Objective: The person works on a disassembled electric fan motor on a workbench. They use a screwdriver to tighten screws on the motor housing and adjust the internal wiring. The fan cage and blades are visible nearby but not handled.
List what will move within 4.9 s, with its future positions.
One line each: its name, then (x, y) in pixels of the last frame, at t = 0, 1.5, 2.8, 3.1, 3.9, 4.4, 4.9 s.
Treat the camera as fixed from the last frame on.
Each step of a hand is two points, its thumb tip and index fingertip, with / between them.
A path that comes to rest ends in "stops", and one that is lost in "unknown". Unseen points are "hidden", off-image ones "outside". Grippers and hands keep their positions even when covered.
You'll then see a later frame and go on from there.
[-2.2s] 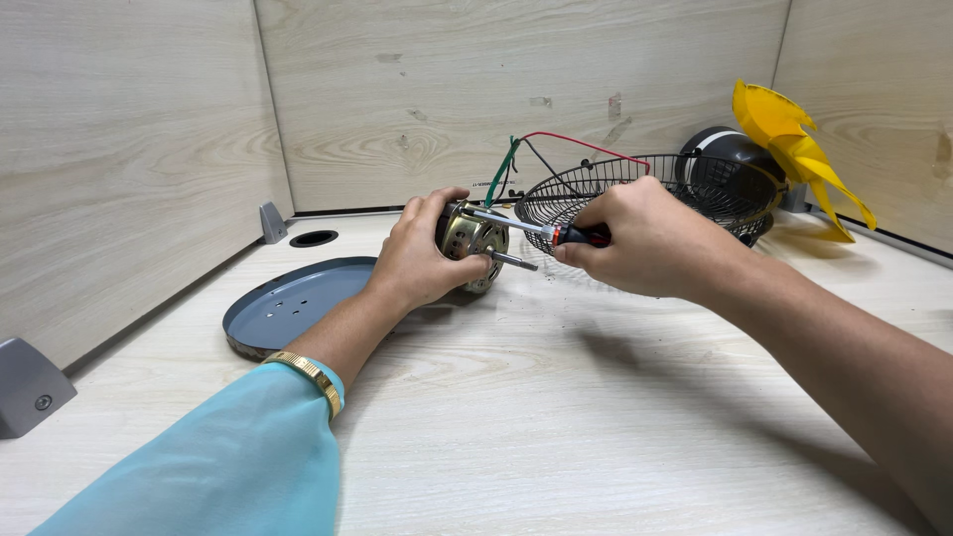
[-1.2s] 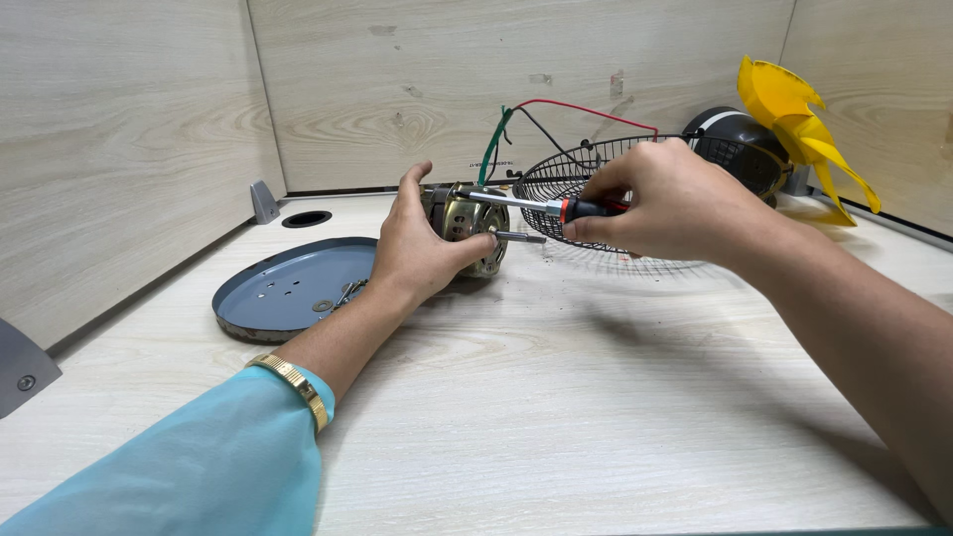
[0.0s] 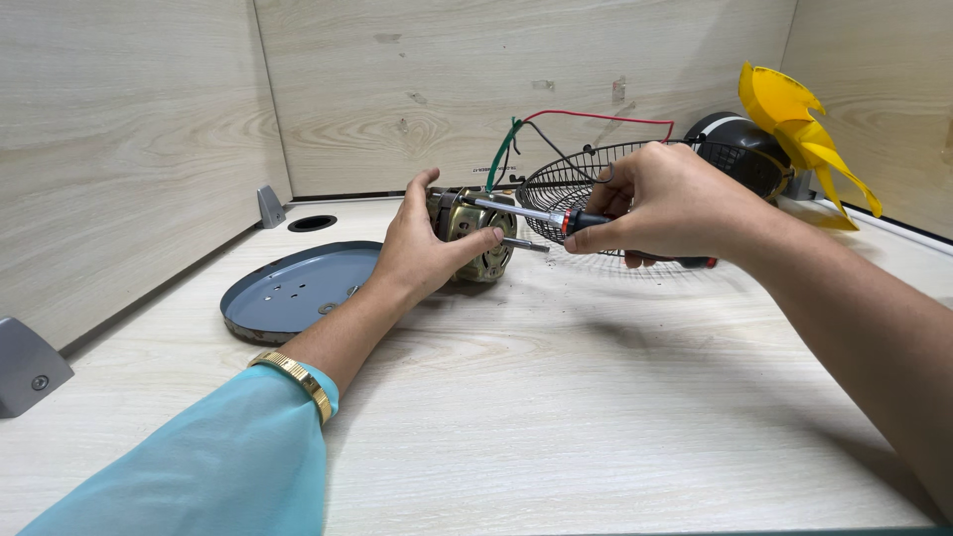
metal fan motor with wires: (474, 237) (479, 239) (521, 247) (519, 251) (503, 260) stops
red and black screwdriver: (593, 225) (646, 291) (639, 303) stops
long silver screw: hidden hidden hidden hidden hidden (495, 197) (469, 208)
left hand: (502, 234)/(434, 170) (502, 240)/(448, 193) (496, 282)/(479, 166) (412, 242)/(418, 209) (391, 269)/(376, 263) (492, 193)/(497, 192) (454, 189)/(453, 202)
right hand: (569, 248)/(593, 227) (590, 259)/(612, 289) (510, 254)/(507, 185) (508, 255)/(505, 194) (514, 252)/(495, 200) (506, 207)/(492, 182) (495, 231)/(494, 218)

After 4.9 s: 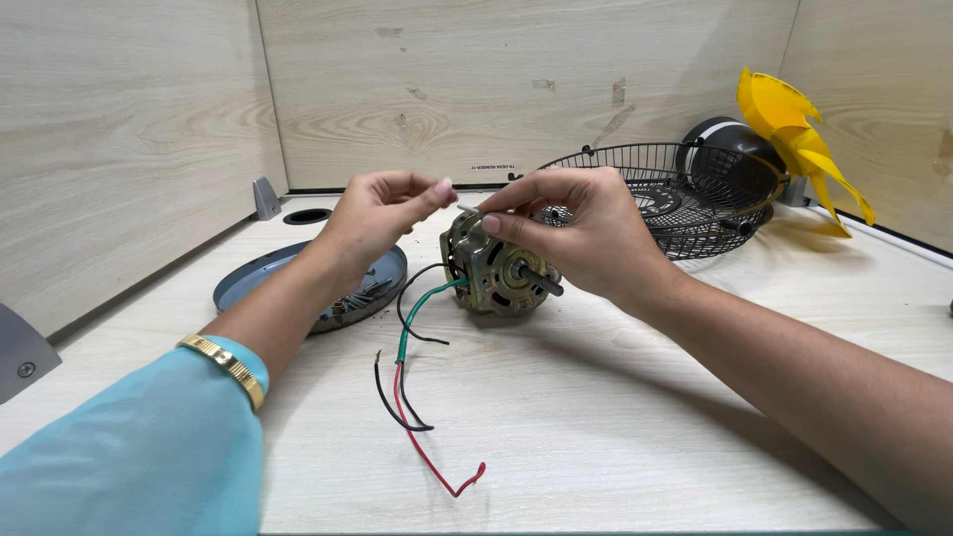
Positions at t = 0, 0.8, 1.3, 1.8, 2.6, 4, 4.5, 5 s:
metal fan motor with wires: (500, 264) (498, 266) (501, 263) (510, 268) (532, 267) stops
long silver screw: (466, 208) (461, 233) (457, 235) hidden hidden hidden hidden hidden
left hand: (452, 189)/(451, 202) (446, 233)/(451, 233) (449, 224)/(461, 224) (463, 248)/(458, 222) (370, 253)/(358, 247) (377, 186)/(367, 187) (498, 150)/(491, 169) (506, 163)/(507, 183)
right hand: (491, 232)/(490, 218) (472, 251)/(478, 237) (469, 242)/(473, 208) (471, 234)/(481, 206) (503, 205)/(496, 214) (509, 198)/(503, 207) (490, 190)/(498, 158) (507, 174)/(507, 166)

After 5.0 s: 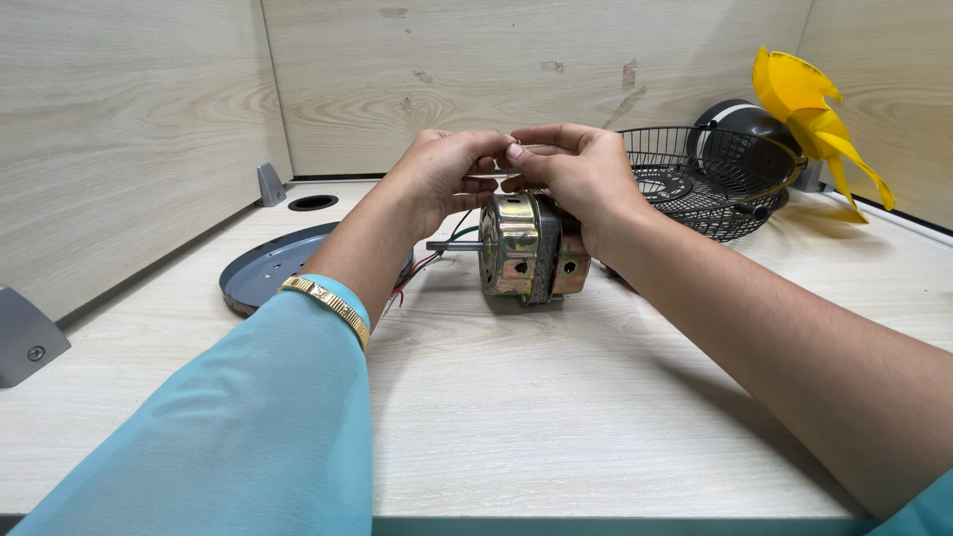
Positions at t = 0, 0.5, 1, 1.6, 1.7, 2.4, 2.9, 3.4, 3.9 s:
metal fan motor with wires: (533, 249) (523, 250) (534, 247) (511, 236) (511, 237) (518, 233) (524, 213) (513, 216) (513, 222)
small metal nut: (514, 141) hidden hidden (554, 150) (551, 167) (555, 183) (550, 177) hidden hidden
left hand: (511, 140)/(512, 162) (553, 191)/(499, 205) (596, 233)/(508, 213) (539, 238)/(506, 188) (539, 237)/(508, 186) (543, 237)/(514, 183) (567, 230)/(510, 169) (562, 234)/(492, 174) (570, 221)/(489, 182)
right hand: (513, 152)/(512, 143) (549, 142)/(547, 142) (582, 122)/(578, 121) (557, 153)/(558, 154) (556, 171)/(559, 167) (555, 182)/(560, 186) (554, 180)/(555, 180) (544, 161)/(545, 167) (552, 162)/(550, 166)

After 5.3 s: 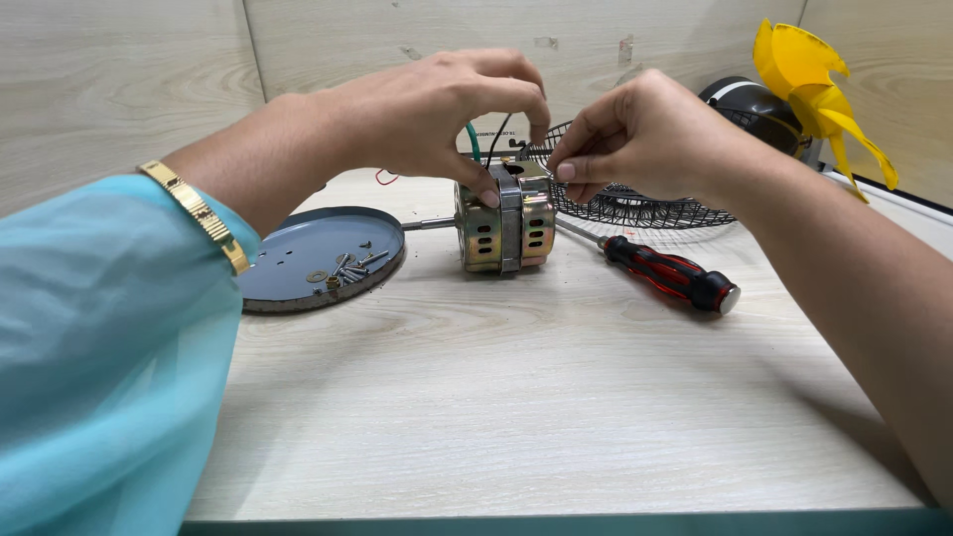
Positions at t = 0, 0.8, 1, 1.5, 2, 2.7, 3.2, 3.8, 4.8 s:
left hand: (490, 204)/(534, 145) (528, 197)/(538, 182) (523, 193)/(537, 181) (523, 200)/(531, 185) (523, 193)/(541, 182) (525, 192)/(536, 180) (522, 192)/(534, 183) (522, 195)/(522, 187) (518, 190)/(532, 179)
right hand: (565, 171)/(559, 163) (570, 176)/(585, 144) (564, 185)/(580, 153) (550, 186)/(569, 159) (547, 185)/(553, 170) (559, 190)/(551, 180) (551, 189)/(549, 180) (554, 187)/(548, 168) (555, 185)/(539, 170)

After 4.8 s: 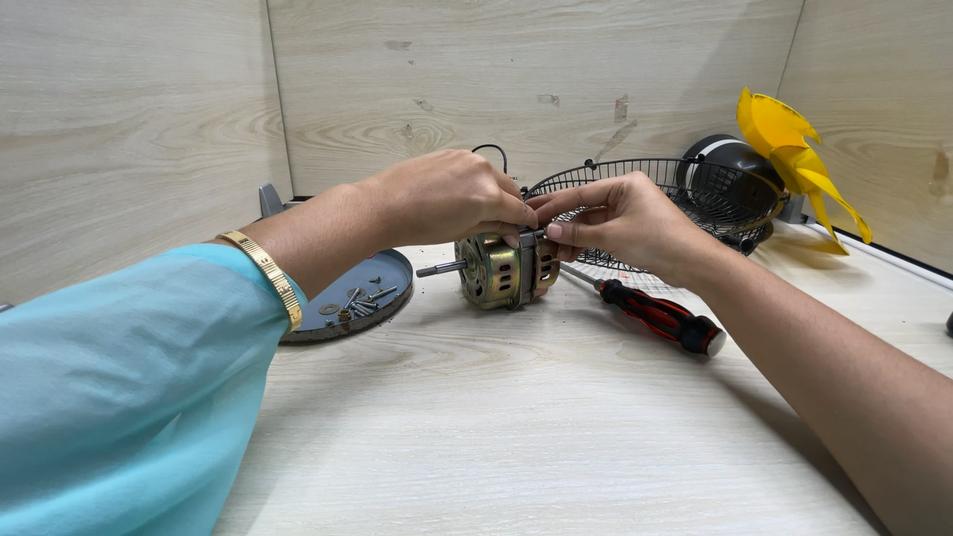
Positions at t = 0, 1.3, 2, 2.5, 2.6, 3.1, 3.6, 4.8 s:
left hand: (518, 235)/(531, 225) (508, 234)/(485, 217) (505, 235)/(474, 214) (508, 232)/(475, 213) (509, 233)/(471, 214) (506, 232)/(466, 214) (507, 233)/(467, 213) (546, 279)/(494, 242)

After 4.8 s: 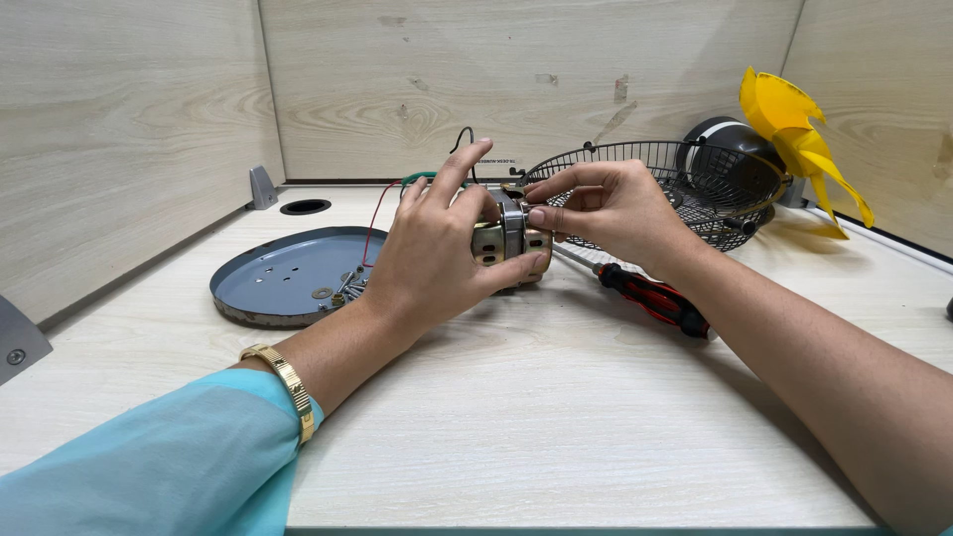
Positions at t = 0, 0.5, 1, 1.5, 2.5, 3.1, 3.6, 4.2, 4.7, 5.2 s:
left hand: (541, 263)/(489, 226) (530, 253)/(483, 203) (528, 250)/(491, 212) (522, 238)/(489, 214) (518, 241)/(490, 219) (529, 256)/(491, 220) stops

